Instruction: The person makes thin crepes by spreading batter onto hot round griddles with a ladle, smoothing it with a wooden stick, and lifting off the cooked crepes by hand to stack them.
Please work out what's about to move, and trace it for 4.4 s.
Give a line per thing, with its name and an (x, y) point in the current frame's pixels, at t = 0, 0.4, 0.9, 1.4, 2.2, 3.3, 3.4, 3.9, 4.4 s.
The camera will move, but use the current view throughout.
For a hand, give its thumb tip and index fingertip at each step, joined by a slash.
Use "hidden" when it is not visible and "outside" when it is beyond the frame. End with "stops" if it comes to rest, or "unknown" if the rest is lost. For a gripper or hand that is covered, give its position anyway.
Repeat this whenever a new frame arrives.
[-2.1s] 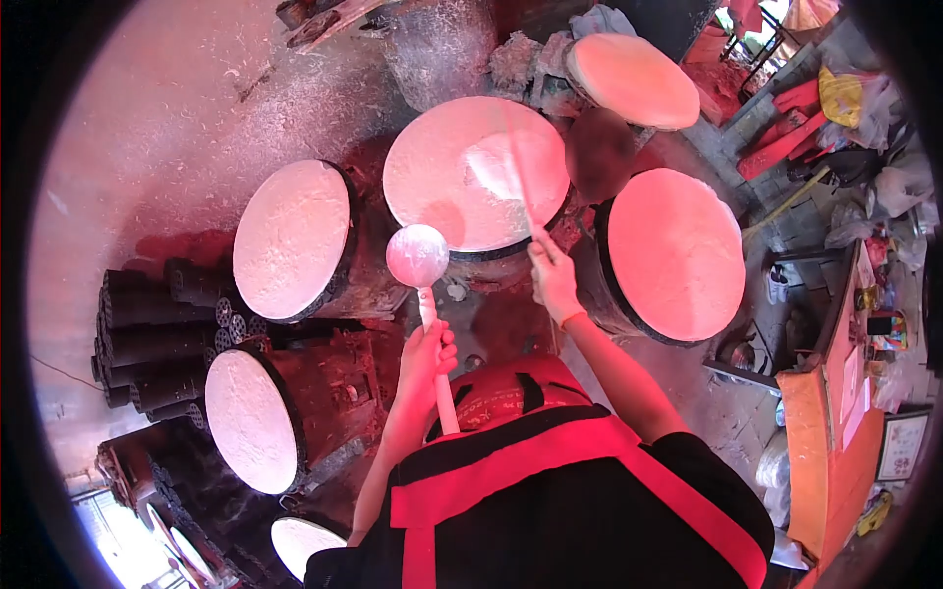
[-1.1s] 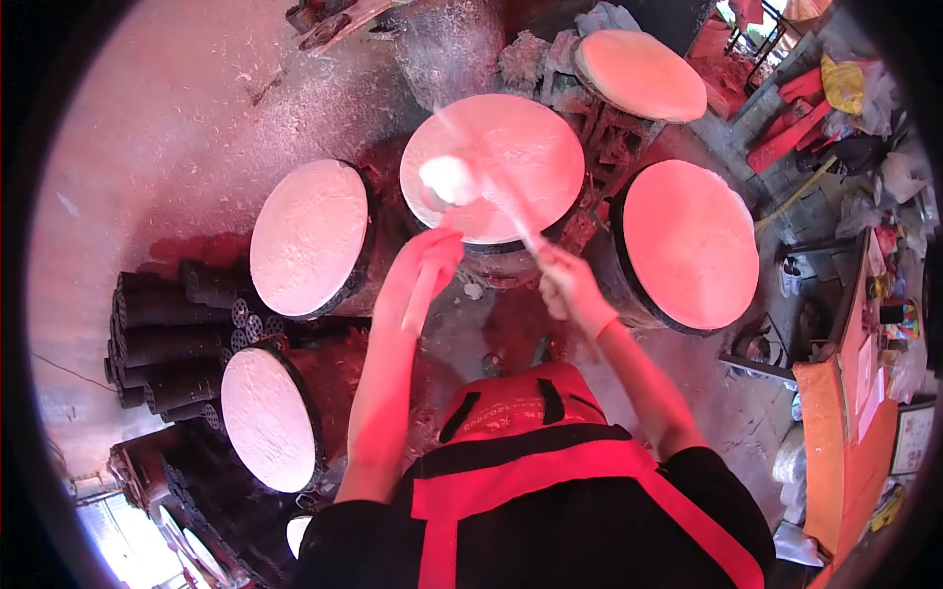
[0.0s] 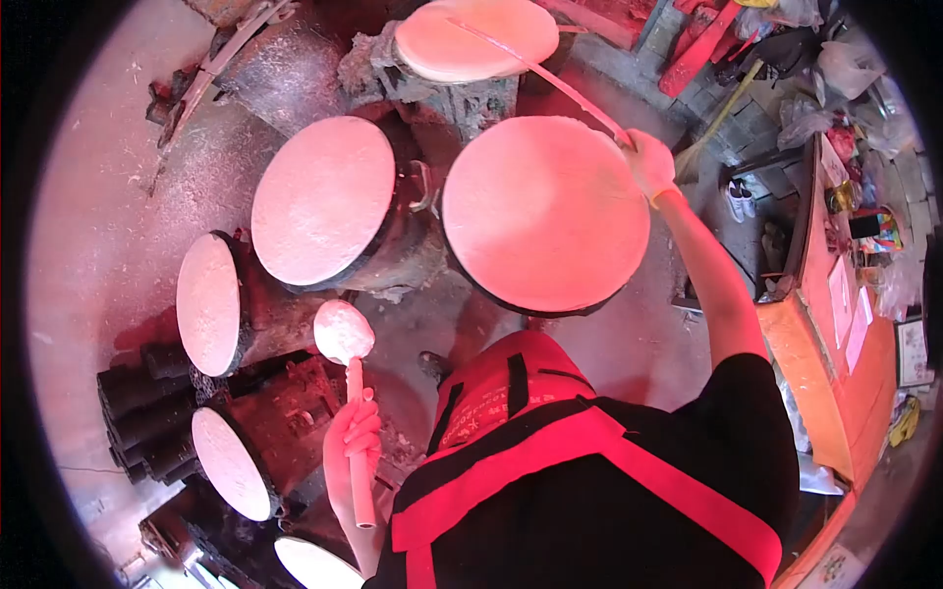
metal ladle with white handle: (354, 383) (399, 347) (372, 311) (292, 206) (531, 243) (491, 337) (465, 375) (466, 445) (496, 429)
flat wooden spreading stick: (553, 80) (546, 85) outside (407, 65) (536, 178) (623, 254) (601, 244) (611, 252) (635, 219)
thin round cooked crepe: (545, 214) (549, 211) (580, 60) (463, 21) (476, 44) stops
left hand: (349, 401)/(361, 391) (391, 373)/(409, 358) (372, 322)/(386, 315) (295, 222)/(306, 218) (551, 252)/(540, 243) (504, 335)/(511, 346) (493, 374)/(495, 387) (482, 433)/(482, 440) (514, 424)/(511, 409)
right hand: (616, 144)/(614, 136) (613, 137)/(615, 138) outside (469, 45)/(464, 40) (672, 231)/(655, 207) (628, 284)/(626, 261) (603, 259)/(604, 237) (618, 270)/(612, 256) (631, 249)/(618, 233)

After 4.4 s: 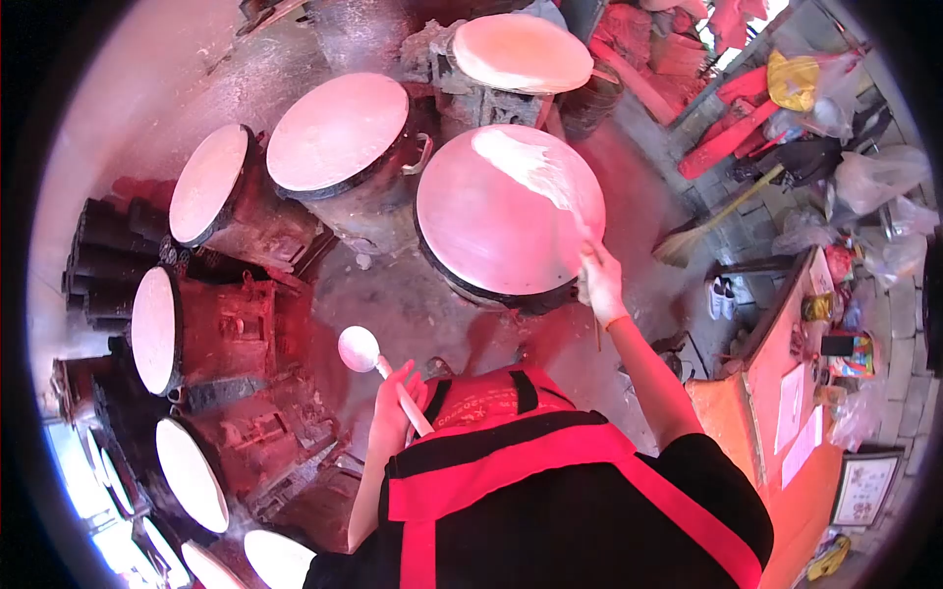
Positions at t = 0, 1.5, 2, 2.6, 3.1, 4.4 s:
metal ladle with white handle: (386, 373) (438, 410) (402, 368) (321, 447) (329, 448) (456, 383)
flat wooden spreading stick: (579, 224) (523, 210) (539, 255) (414, 264) (437, 284) (565, 247)
left hand: (403, 372)/(408, 363) (453, 403)/(454, 394) (422, 377)/(428, 372) (333, 455)/(346, 447) (344, 457)/(353, 446) (472, 397)/(475, 395)
right hand: (566, 246)/(561, 234) (579, 237)/(561, 228) (561, 301)/(555, 284) (416, 292)/(428, 278) (438, 312)/(450, 293) (580, 272)/(578, 258)

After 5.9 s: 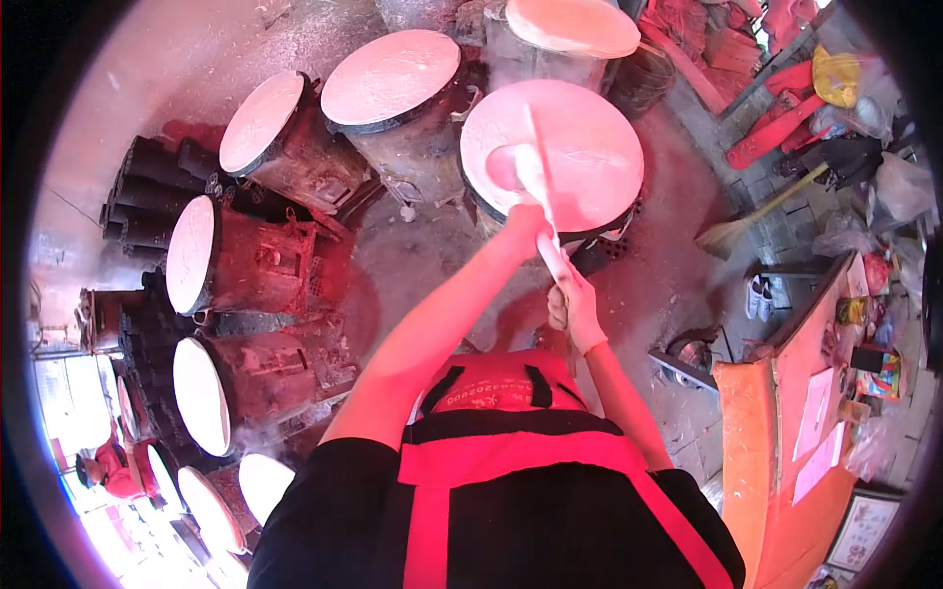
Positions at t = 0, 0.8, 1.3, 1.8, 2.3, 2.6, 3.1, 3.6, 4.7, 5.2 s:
metal ladle with white handle: (539, 206) (378, 494) (494, 537) (503, 518) (462, 551) (482, 534) (475, 539) (444, 522) outside outside
flat wooden spreading stick: (547, 214) (350, 418) (383, 561) (378, 567) (396, 571) (376, 555) (379, 561) (397, 536) (279, 519) (245, 457)
left hand: (535, 211)/(536, 210) (393, 479)/(397, 482) (494, 530)/(494, 530) (504, 511)/(503, 509) (461, 545)/(461, 545) (475, 528)/(476, 530) (472, 534)/(472, 535) (439, 519)/(444, 519) outside outside/(347, 585)
right hand: (568, 268)/(563, 255) (393, 395)/(399, 387) (366, 555)/(376, 543) (375, 572)/(376, 555) (364, 570)/(369, 559) (362, 557)/(368, 546) (355, 562)/(359, 551) (370, 520)/(377, 529) (286, 474)/(272, 487) (265, 427)/(266, 421)

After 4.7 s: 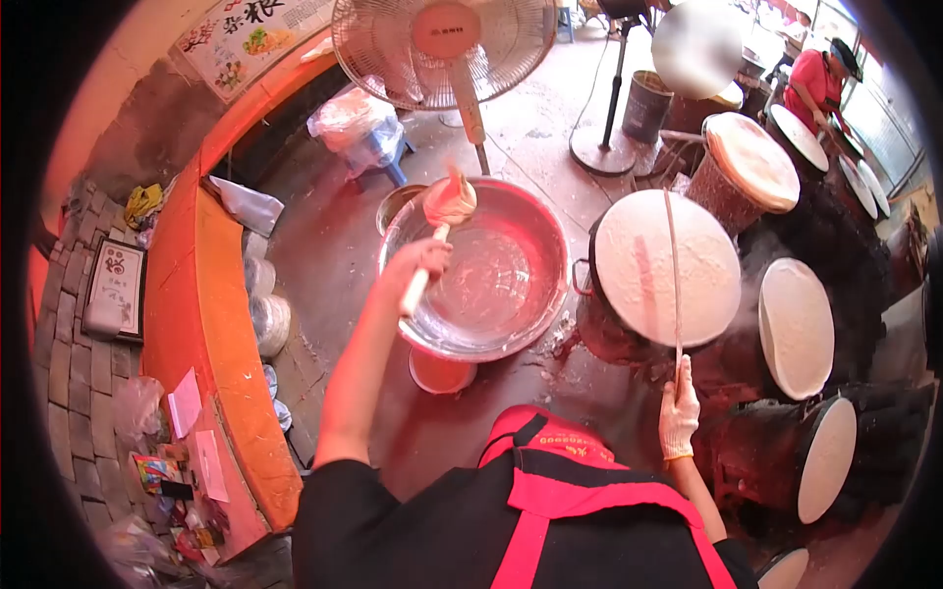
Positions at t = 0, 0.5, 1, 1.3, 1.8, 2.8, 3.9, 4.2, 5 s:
metal ladle with white handle: (438, 236) (556, 288) (755, 316) (777, 313) (784, 279) (762, 201) (845, 316) (836, 292) (753, 329)
flat wooden spreading stick: (676, 302) (731, 348) (774, 303) (780, 300) (887, 180) (818, 228) (828, 380) (832, 377) (817, 352)
thin round cooked crepe: (797, 327) (797, 327) (797, 327) (802, 324) (845, 220) (751, 161) stops
left hand: (441, 240)/(444, 246) (542, 291)/(558, 300) (740, 317)/(751, 327) (773, 319)/(780, 323) (779, 284)/(789, 288) (766, 209)/(764, 214) (831, 326)/(833, 322) (823, 307)/(823, 296) (761, 352)/(754, 354)
right hand: (673, 384)/(689, 356) (706, 416)/(707, 416) (773, 349)/(789, 338) (802, 335)/(802, 333) (872, 183)/(872, 183) (811, 225)/(802, 226) (810, 402)/(820, 395) (823, 395)/(824, 390) (807, 368)/(808, 367)

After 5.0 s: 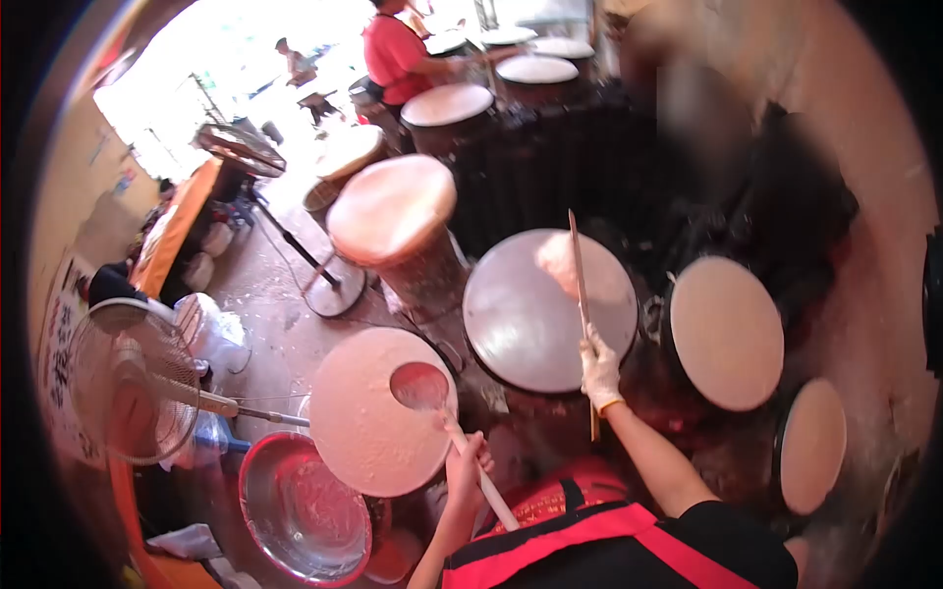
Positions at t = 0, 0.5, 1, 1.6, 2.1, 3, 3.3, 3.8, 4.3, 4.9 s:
metal ladle with white handle: (449, 427) (472, 431) (499, 462) (500, 488) (505, 467) (456, 460) (418, 509) (427, 528) (474, 500) (533, 462)
flat wooden spreading stick: (584, 312) (591, 310) (586, 301) (585, 312) (584, 314) (626, 369) (475, 370) (558, 401) (606, 390) (616, 329)
left hand: (480, 434)/(475, 441) (500, 429)/(497, 423) (522, 451)/(517, 441) (527, 473)/(522, 467) (531, 457)/(524, 451) (484, 470)/(483, 461) (445, 523)/(446, 514) (451, 541)/(454, 530) (501, 509)/(503, 498) (559, 473)/(560, 465)
right hand: (584, 344)/(591, 331) (604, 334)/(602, 315) (608, 318)/(601, 306) (624, 313)/(611, 309) (625, 308)/(610, 307) (669, 404)/(650, 400) (487, 389)/(479, 389) (559, 416)/(562, 404) (615, 405)/(609, 394) (621, 345)/(618, 334)

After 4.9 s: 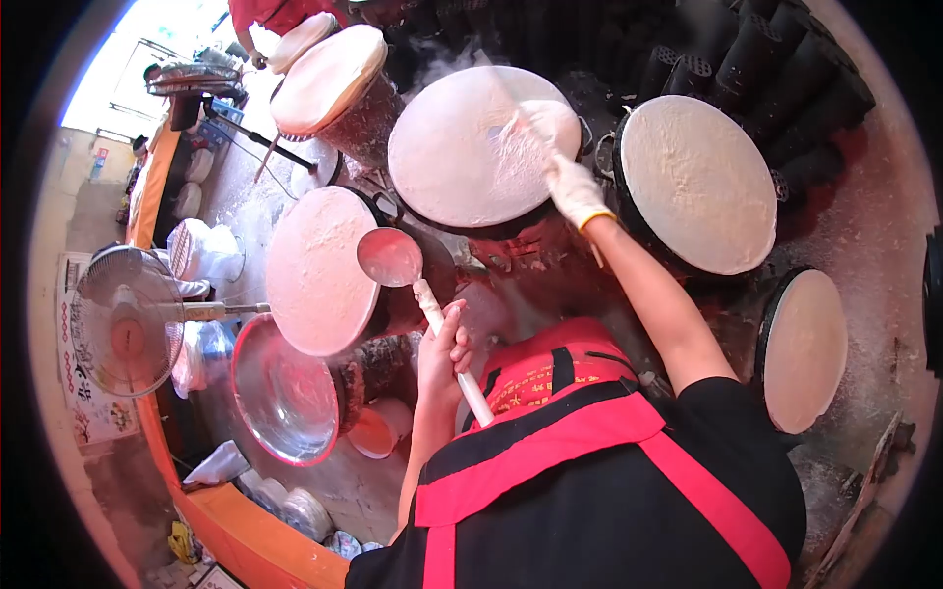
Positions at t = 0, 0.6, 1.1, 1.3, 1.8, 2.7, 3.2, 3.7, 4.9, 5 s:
metal ladle with white handle: (424, 299) (416, 283) (427, 277) (425, 223) (412, 222) (299, 301) (253, 306) (274, 274) (435, 270) (458, 262)
flat wooden spreading stick: (542, 155) (564, 183) (525, 188) (557, 194) (571, 155) (501, 90) (403, 132) (395, 211) (605, 462) (602, 474)
left hand: (452, 312)/(460, 304) (429, 299)/(438, 298) (433, 290)/(442, 292) (438, 229)/(439, 236) (417, 225)/(430, 227) (308, 311)/(311, 313) (258, 313)/(261, 315) (277, 284)/(283, 284) (431, 280)/(443, 284) (451, 272)/(462, 278)
right hand: (546, 171)/(549, 161) (556, 208)/(560, 192) (552, 214)/(545, 201) (567, 242)/(566, 226) (571, 195)/(564, 190) (497, 82)/(493, 90) (401, 133)/(405, 132) (405, 247)/(421, 236) (588, 492)/(595, 487) (580, 514)/(583, 513)

